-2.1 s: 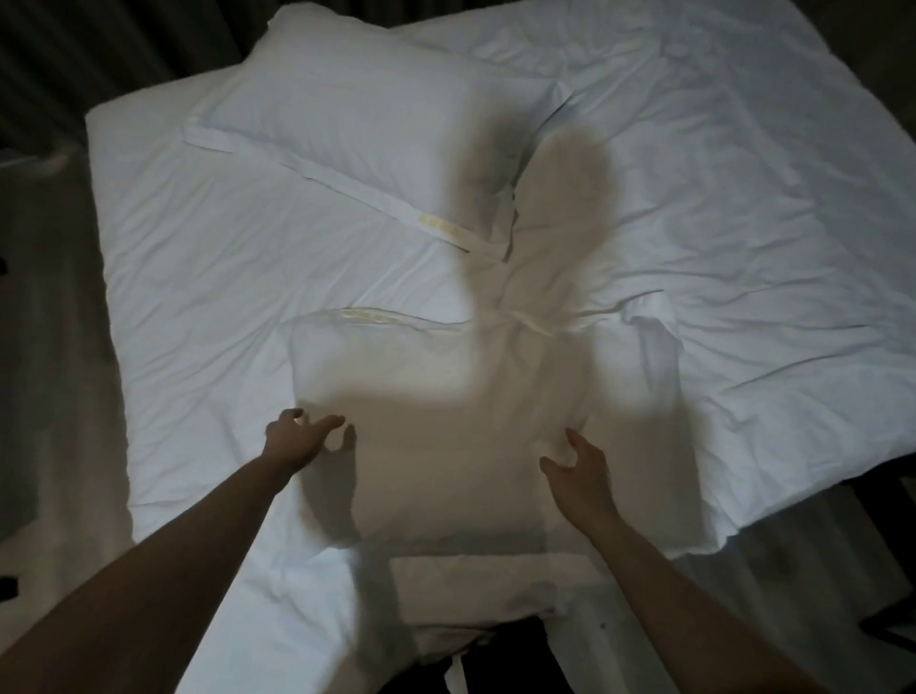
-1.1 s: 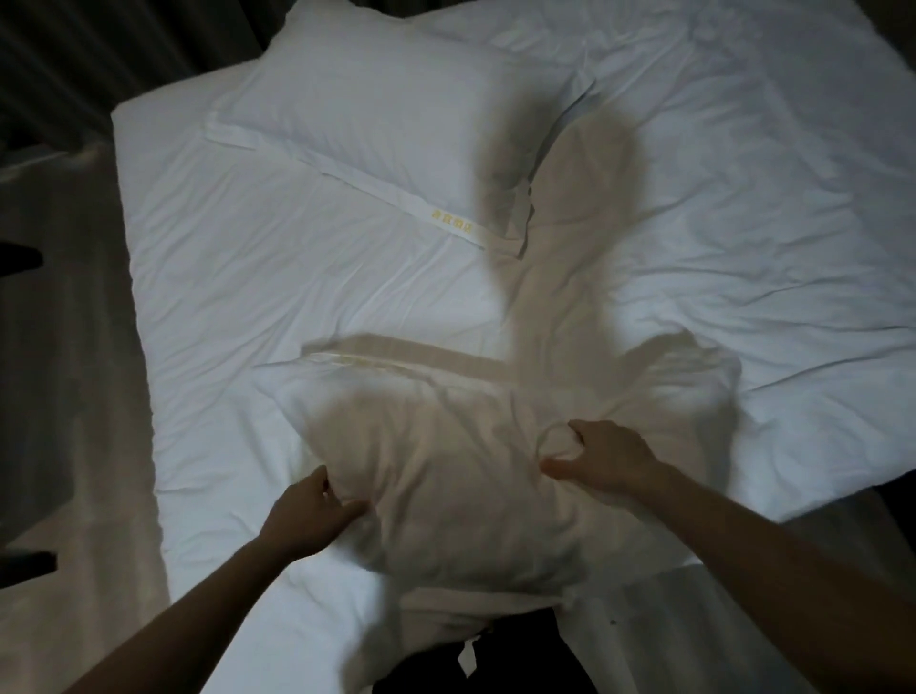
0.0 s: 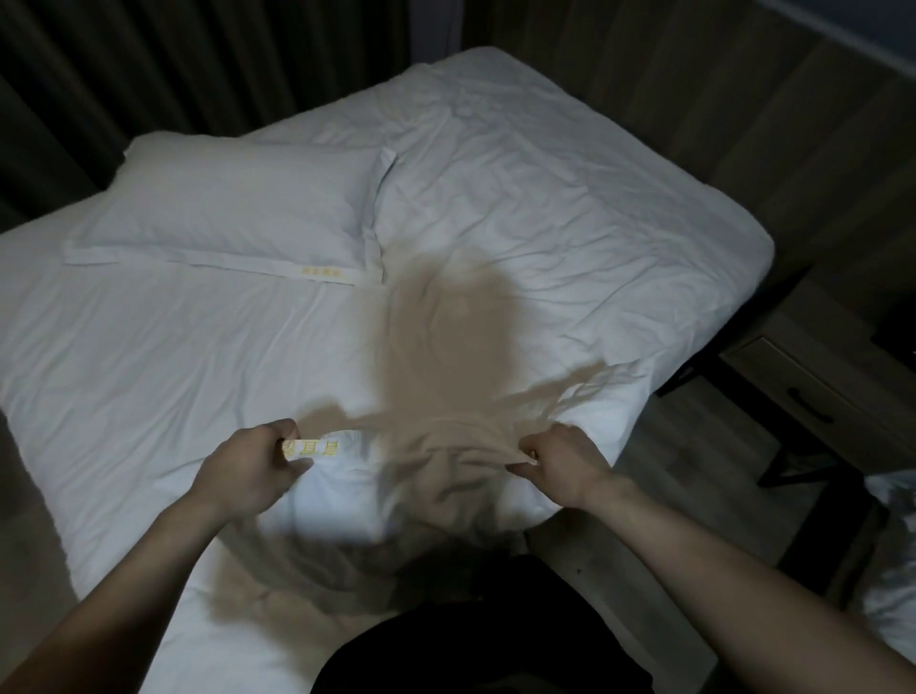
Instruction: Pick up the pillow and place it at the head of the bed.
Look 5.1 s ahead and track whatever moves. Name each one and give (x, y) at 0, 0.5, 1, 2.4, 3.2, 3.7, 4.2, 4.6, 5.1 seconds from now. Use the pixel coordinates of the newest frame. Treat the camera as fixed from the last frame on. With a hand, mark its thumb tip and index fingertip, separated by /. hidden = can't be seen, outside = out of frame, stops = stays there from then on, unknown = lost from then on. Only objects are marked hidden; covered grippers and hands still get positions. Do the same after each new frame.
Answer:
white pillow: (429, 494) (493, 418) (686, 348) (834, 247) (809, 208) (800, 172) (802, 175) (796, 182) (805, 176)
left hand: (305, 459)/(285, 460) (421, 325)/(404, 329) (625, 234)/(622, 232) (784, 127)/(784, 123) (786, 75)/(787, 69) (776, 48)/(776, 45) (786, 57)/(783, 58) (788, 62)/(785, 63) (806, 51)/(802, 47)
right hand: (507, 460)/(542, 468) (623, 385)/(653, 409) (820, 330)/(834, 358) outside outside (899, 133)/outside (907, 121)/outside (911, 140)/(908, 148) outside

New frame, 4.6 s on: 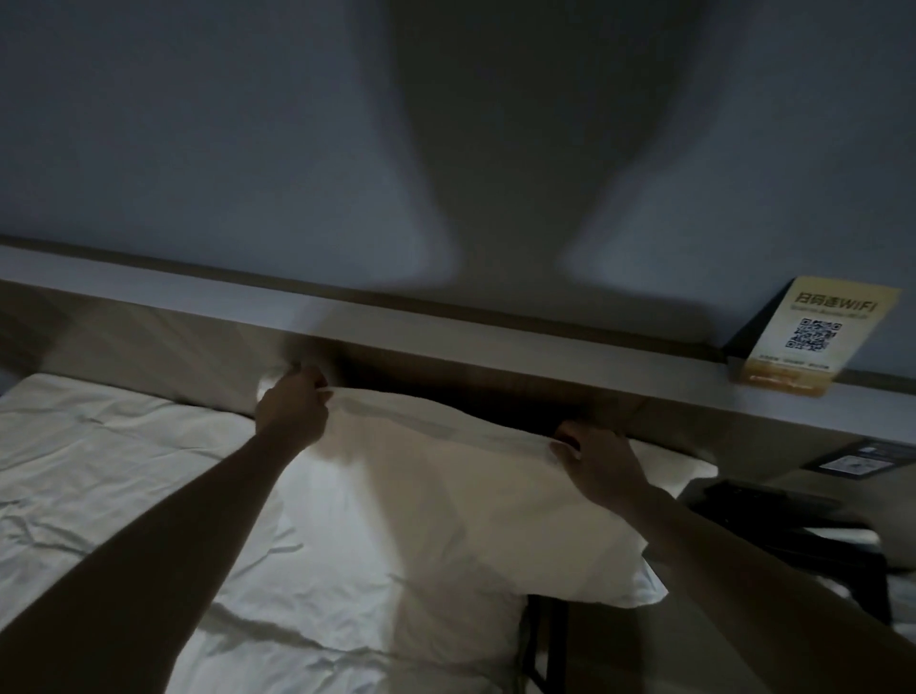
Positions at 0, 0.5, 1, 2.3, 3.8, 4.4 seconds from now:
white pillow: (465, 501) (473, 488) (469, 483) (479, 488) (477, 505) (479, 497)
left hand: (325, 392)/(324, 391) (337, 369)/(330, 361) (533, 456)/(541, 412) (534, 421)/(531, 418) (299, 410)/(313, 399) (302, 383)/(299, 370)
right hand: (551, 442)/(557, 440) (567, 424)/(578, 436) (620, 458)/(621, 459) (683, 442)/(690, 443) (484, 457)/(497, 417) (496, 438)/(508, 426)

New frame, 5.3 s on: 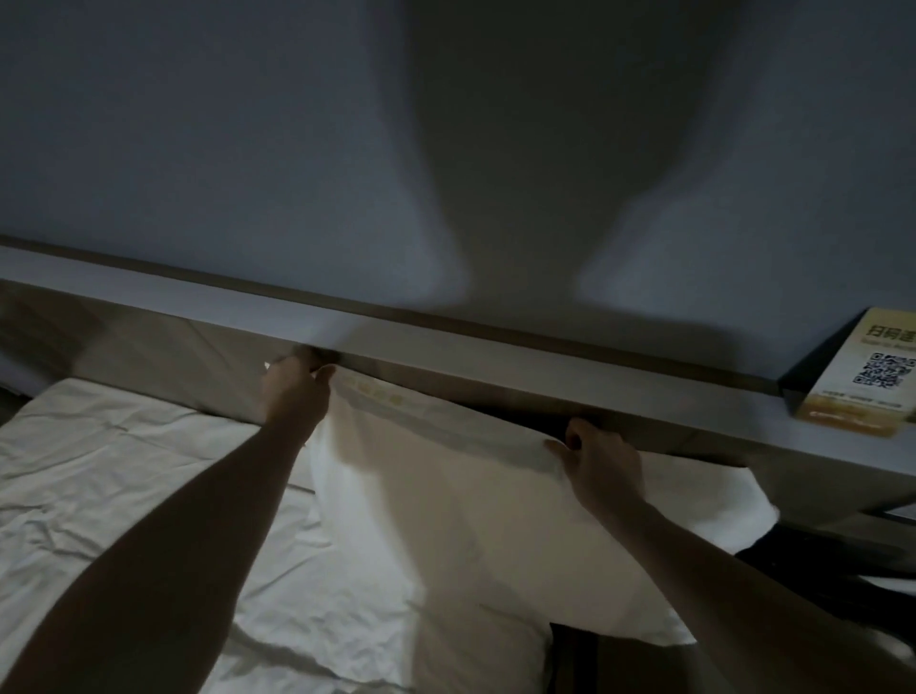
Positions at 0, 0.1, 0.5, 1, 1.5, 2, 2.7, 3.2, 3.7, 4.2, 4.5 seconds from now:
white pillow: (508, 518) (507, 514) (494, 510) (494, 511) (495, 506) (492, 505) (511, 512) (511, 512) (521, 535) stops
left hand: (333, 366)/(325, 368) (337, 366)/(322, 365) (438, 451)/(425, 425) (476, 468)/(466, 438) (489, 462)/(477, 413) (488, 459)/(470, 411) (478, 479)/(461, 429) (479, 468)/(464, 416) (492, 573)/(480, 508) outside outside
right hand: (548, 441)/(570, 452) (557, 442)/(573, 445) (641, 489)/(636, 466) (654, 502)/(660, 493) (724, 489)/(734, 481) (762, 468)/(760, 480) (624, 516)/(628, 495) (641, 498)/(653, 457) (612, 585)/(616, 541) outside outside

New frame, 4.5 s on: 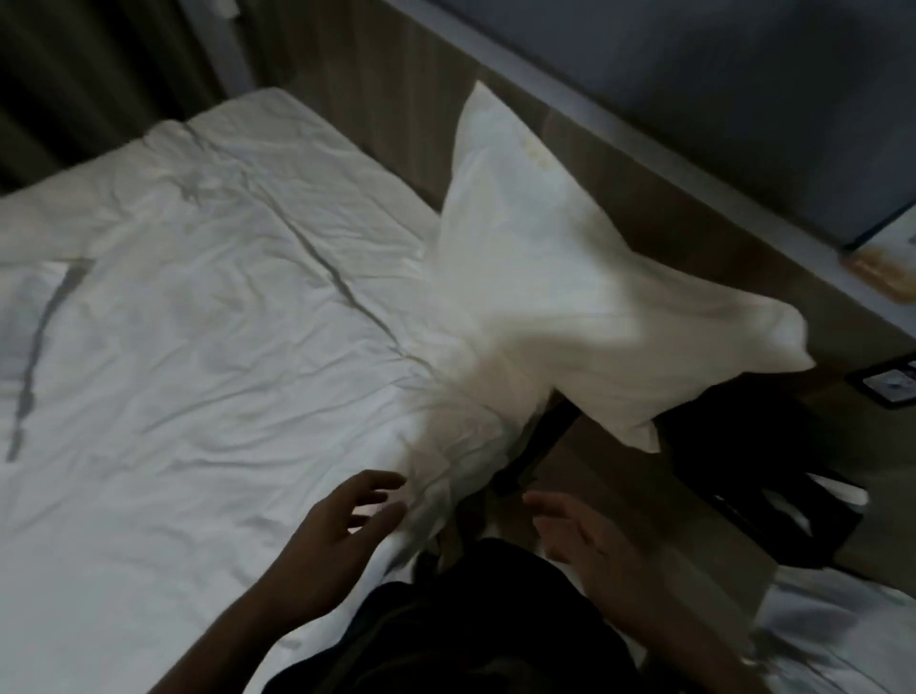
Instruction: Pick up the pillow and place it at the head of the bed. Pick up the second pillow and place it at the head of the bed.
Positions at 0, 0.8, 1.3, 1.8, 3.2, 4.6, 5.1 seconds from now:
left hand: (398, 500)/(409, 480) outside outside unknown
right hand: (534, 513)/(522, 490) outside outside outside unknown

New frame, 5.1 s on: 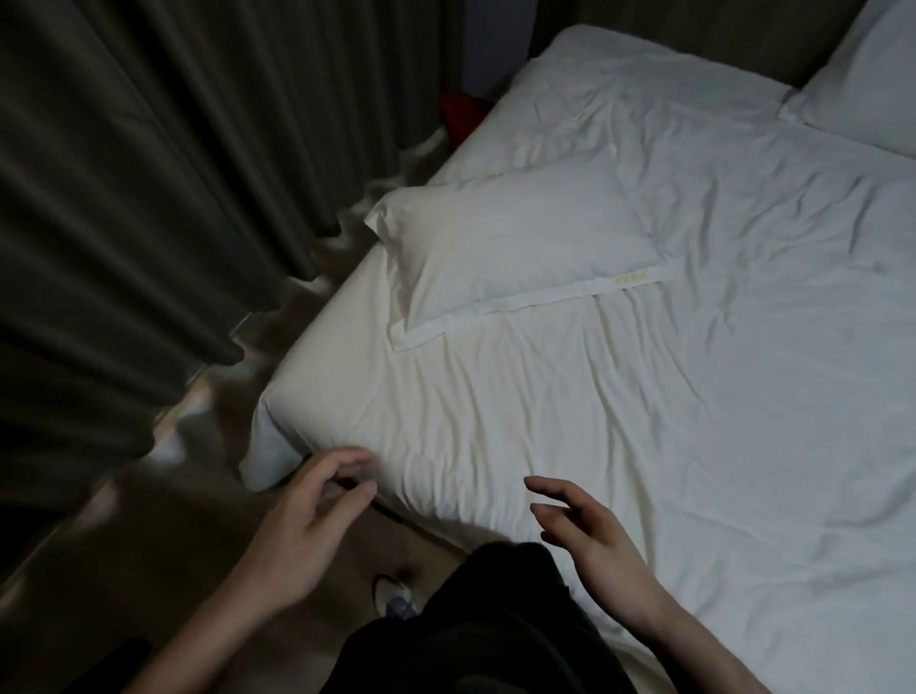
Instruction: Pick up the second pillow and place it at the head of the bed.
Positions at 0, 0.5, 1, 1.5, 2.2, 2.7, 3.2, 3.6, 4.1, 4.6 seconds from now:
white pillow: (515, 243) (515, 243) (515, 243) (515, 243) (515, 243) (515, 243) (515, 243) (515, 243) (506, 214) (440, 158)
left hand: (366, 479)/(376, 455) (291, 343)/(302, 325) (213, 236)/(232, 232) (209, 214)/(232, 215) (228, 118)/(252, 127) (275, 92)/(300, 107) (374, 122)/(375, 132) (437, 179)/(430, 184) (447, 146)/(450, 147) (365, 87)/(370, 77)
right hand: (536, 505)/(525, 479) (433, 351)/(428, 331) (283, 307)/(289, 287) (268, 313)/(279, 296) (243, 207)/(261, 201) (265, 165)/(286, 169) (378, 169)/(390, 167) (423, 221)/(435, 235) (430, 196)/(454, 214) (424, 89)/(452, 64)

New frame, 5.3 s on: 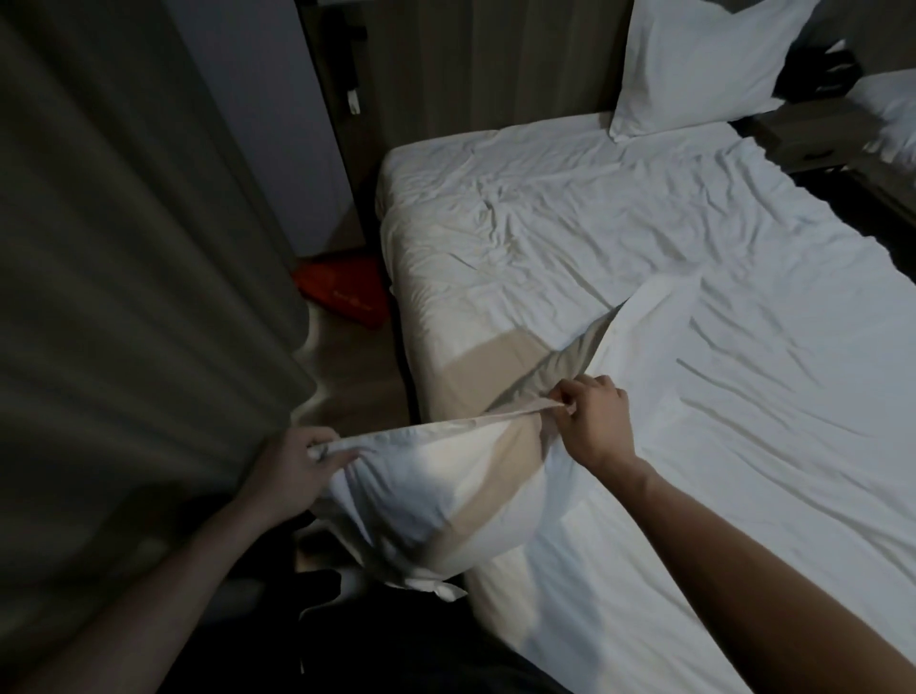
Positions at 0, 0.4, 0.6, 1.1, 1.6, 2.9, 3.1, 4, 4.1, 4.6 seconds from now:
white pillow: (522, 451) (533, 404) (566, 421) (569, 527) (554, 514) (561, 528) (554, 528) (506, 375) (500, 371) (484, 357)
left hand: (357, 451)/(327, 470) (377, 334)/(366, 366) (442, 419)/(399, 448) (428, 519)/(387, 528) (476, 549)/(457, 479) (406, 492)/(408, 468) (404, 500)/(408, 474) (314, 328)/(320, 320) (316, 311)/(322, 313) (323, 270)/(331, 267)
right hand: (554, 408)/(557, 412) (600, 346)/(605, 358) (614, 438)/(632, 461) (570, 617)/(579, 629) (559, 412)/(614, 356) (624, 498)/(664, 463) (636, 439)/(684, 468) (592, 330)/(593, 362) (572, 331)/(577, 357) (524, 309)/(539, 295)

